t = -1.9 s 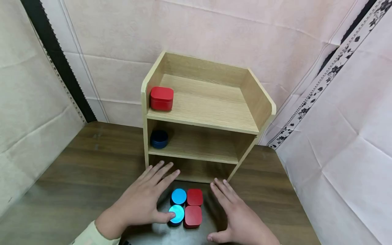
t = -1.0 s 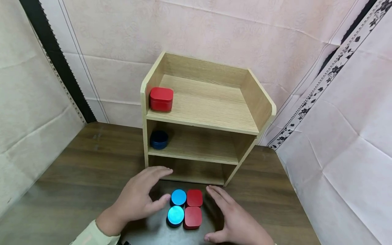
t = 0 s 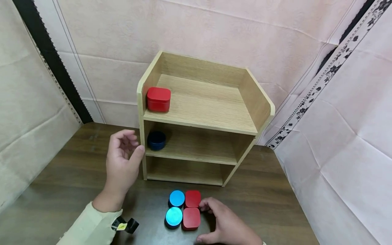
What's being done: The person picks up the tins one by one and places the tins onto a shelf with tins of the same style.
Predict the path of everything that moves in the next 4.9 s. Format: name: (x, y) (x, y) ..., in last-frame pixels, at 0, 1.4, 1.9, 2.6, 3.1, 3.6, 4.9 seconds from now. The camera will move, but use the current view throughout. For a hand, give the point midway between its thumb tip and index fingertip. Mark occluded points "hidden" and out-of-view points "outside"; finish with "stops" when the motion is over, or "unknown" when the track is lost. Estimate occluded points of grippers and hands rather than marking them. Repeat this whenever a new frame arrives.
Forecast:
red square tin: (191, 218) (191, 218) (190, 221) (193, 223) (193, 216) (191, 208) (206, 154)
right hand: (196, 221) (192, 220) (192, 220) (194, 222) (193, 216) (192, 207) (208, 153)

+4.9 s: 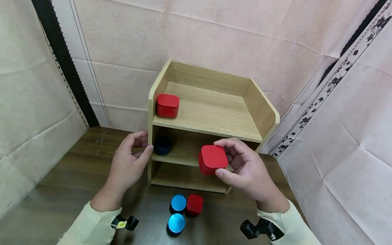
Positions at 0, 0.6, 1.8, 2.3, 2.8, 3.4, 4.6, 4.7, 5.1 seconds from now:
red square tin: (213, 159) (215, 132) (201, 109) (195, 110) stops
right hand: (214, 158) (217, 131) (203, 107) (197, 108) (196, 109) (195, 107) (205, 109) (206, 112) (210, 124)

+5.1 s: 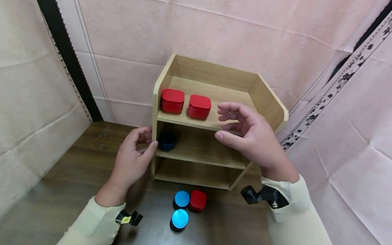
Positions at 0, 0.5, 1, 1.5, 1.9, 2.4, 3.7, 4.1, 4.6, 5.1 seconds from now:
right hand: (216, 121) (220, 142) (216, 161) (213, 175) (209, 181) (206, 187) (199, 198) (197, 201) stops

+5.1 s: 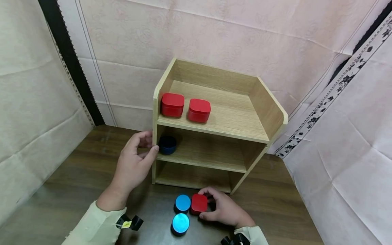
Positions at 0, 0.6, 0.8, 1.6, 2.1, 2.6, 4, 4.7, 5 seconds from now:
red square tin: (198, 204) (201, 202) (201, 202) (202, 200) (205, 197) (208, 193) (228, 162) (236, 143) (236, 132)
right hand: (198, 205) (200, 202) (200, 201) (201, 200) (203, 197) (207, 192) (227, 161) (236, 140) (237, 129)

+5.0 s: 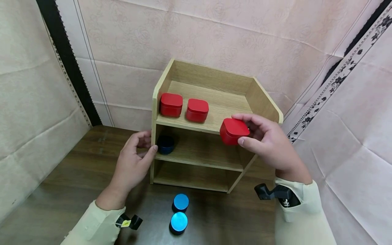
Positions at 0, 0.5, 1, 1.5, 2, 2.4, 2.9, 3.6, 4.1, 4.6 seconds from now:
red square tin: (234, 131) (231, 122) (229, 118) stops
right hand: (235, 128) (232, 119) (230, 115) (229, 115) (229, 114) (232, 113) (242, 123) (216, 160) (199, 177) (193, 183)

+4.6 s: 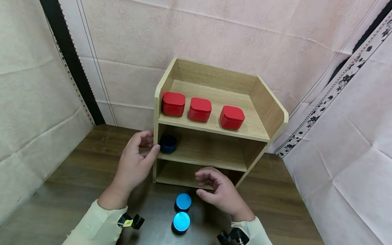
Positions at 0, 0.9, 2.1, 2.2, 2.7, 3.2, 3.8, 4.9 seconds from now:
blue round tin: (183, 202) (183, 202) (183, 202) (183, 202) (185, 201) (187, 196) (190, 193) (198, 164)
right hand: (196, 182) (188, 190) (181, 200) (181, 201) (182, 200) (184, 195) (186, 192) (196, 164)

